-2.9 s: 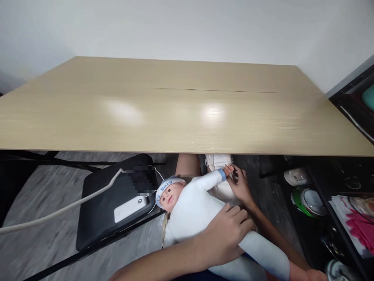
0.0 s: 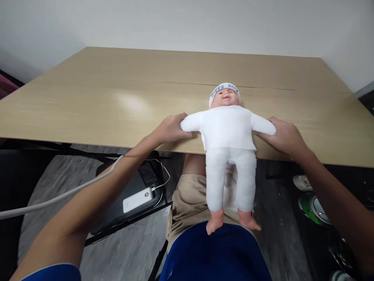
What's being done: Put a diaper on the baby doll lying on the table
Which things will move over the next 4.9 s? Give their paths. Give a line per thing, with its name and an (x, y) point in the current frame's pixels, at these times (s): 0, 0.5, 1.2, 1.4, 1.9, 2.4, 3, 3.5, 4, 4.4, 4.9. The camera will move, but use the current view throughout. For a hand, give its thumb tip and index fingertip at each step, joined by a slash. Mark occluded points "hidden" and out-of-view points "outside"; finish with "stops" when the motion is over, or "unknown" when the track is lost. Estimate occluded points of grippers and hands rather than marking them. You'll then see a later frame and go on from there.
baby doll in white outfit: (228, 133) (226, 118) (220, 96) (220, 90) (218, 78) (218, 73) (218, 72) stops
left hand: (194, 134)/(188, 126) (188, 122)/(183, 117) (188, 102)/(184, 96) (189, 98)/(185, 91) (192, 85)/(185, 79) (191, 84)/(185, 75) (189, 83)/(184, 75) (182, 84)/(177, 76) (217, 187)/(212, 189) (226, 188)/(218, 188) (223, 188)/(224, 196)
right hand: (254, 130)/(264, 130) (248, 120)/(257, 120) (242, 100)/(247, 97) (240, 95)/(246, 93) (237, 85)/(244, 84) (235, 82)/(242, 78) (241, 81)/(246, 83) (243, 93)/(252, 77) (252, 194)/(252, 191) (232, 187)/(231, 186) (234, 189)/(230, 194)

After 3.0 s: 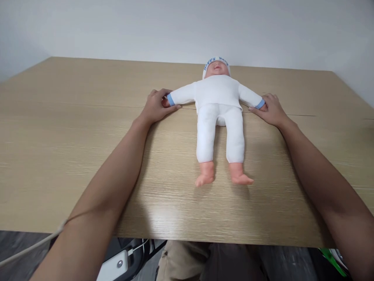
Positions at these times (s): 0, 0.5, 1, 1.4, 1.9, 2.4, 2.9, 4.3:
white disposable diaper: (238, 266) (238, 266) (238, 266) (235, 259) outside outside (233, 268) (222, 225)
left hand: (180, 108)/(174, 96) (171, 109)/(164, 99) outside/(216, 275) (235, 263)/(223, 255) outside/(233, 280) unknown
right hand: (248, 106)/(252, 104) (250, 121)/(262, 101) outside/(276, 280) (242, 257)/(240, 248) outside/(242, 278) unknown

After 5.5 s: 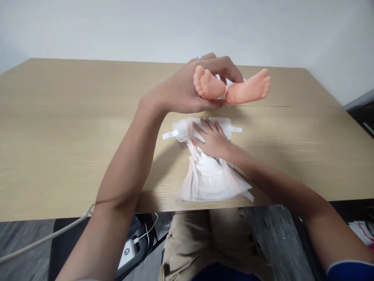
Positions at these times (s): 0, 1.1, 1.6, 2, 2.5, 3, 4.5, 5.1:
baby doll in white outfit: (225, 87) (203, 83) (207, 91) (205, 92) (203, 93) (205, 101) stops
white disposable diaper: (209, 160) (208, 135) (208, 135) (208, 135) (208, 135) (207, 134) (206, 120) (207, 127)
left hand: (231, 104)/(238, 86) (218, 114)/(227, 98) (209, 135)/(211, 118) (186, 150)/(194, 140) (183, 150)/(196, 141) (196, 156)/(197, 140) (192, 97)/(186, 111) (227, 116)/(223, 111)
right hand: (193, 140)/(194, 125) (226, 129)/(231, 114) (232, 133)/(223, 120) (239, 135)/(226, 137) (239, 134)/(227, 138) (223, 155)/(220, 137) (222, 104)/(226, 111) (235, 124)/(241, 123)

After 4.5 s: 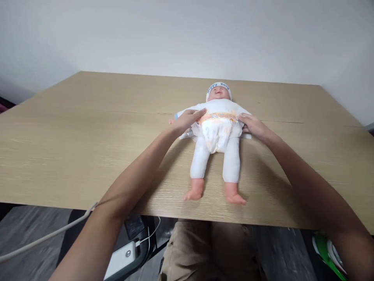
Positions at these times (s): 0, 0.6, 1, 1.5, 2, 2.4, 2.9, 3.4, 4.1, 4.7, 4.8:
white disposable diaper: (217, 131) (217, 137) (217, 138) (217, 137) (218, 137) (218, 137) (220, 135) (216, 135) (216, 139) (214, 136) (214, 136)
left hand: (206, 110)/(200, 121) (238, 129)/(234, 124) (233, 134)/(233, 123) (234, 135)/(233, 118) (234, 136)/(232, 117) (235, 135)/(234, 116) (232, 134)/(227, 116) (188, 127)/(182, 129) (186, 126)/(183, 134) (198, 119)/(195, 127) (201, 118)/(197, 126)
right hand: (233, 117)/(237, 124) (245, 137)/(252, 136) (252, 133)/(257, 138) (231, 115)/(241, 122) (235, 117)/(233, 122) (238, 134)/(228, 123) (238, 136)/(227, 124) (229, 120)/(227, 103) unknown

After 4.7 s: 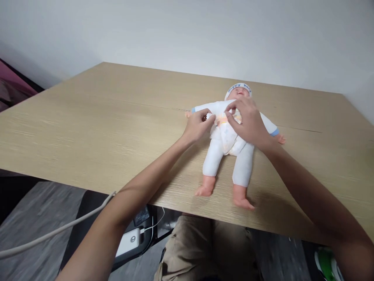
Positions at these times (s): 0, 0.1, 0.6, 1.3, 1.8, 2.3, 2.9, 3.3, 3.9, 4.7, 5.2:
left hand: (214, 118)/(210, 125) (217, 117)/(213, 125) (230, 125)/(224, 117) (223, 118)/(222, 116) (223, 127)/(234, 122) (225, 158)/(216, 160) (225, 150)/(216, 152) (225, 150)/(218, 151) (225, 150)/(214, 140) (222, 147)/(211, 138) (226, 147)/(221, 141)
right hand: (225, 116)/(224, 116) (230, 115)/(233, 117) (225, 116)/(234, 123) (234, 117)/(233, 113) (250, 137)/(243, 121) (237, 164)/(238, 168) (236, 155)/(235, 154) (233, 159)/(233, 153) (236, 152)/(245, 149) (236, 152)/(241, 154) (236, 153)/(241, 154)

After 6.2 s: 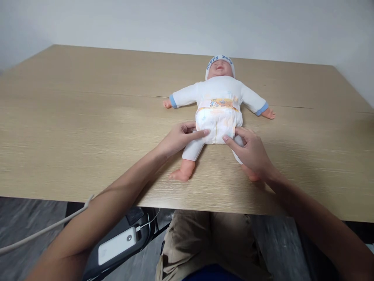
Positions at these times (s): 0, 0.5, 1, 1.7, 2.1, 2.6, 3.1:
left hand: (214, 132)/(212, 131) (215, 134)/(209, 140) (213, 128)/(213, 133) (205, 127)/(201, 129) (190, 117)/(186, 111) (192, 107)/(180, 94) (199, 107)/(191, 109)
right hand: (225, 137)/(233, 144) (222, 137)/(233, 145) (222, 135)/(222, 132) (239, 137)/(237, 132) (264, 104)/(255, 117) (249, 108)/(255, 99) (242, 106)/(246, 106)

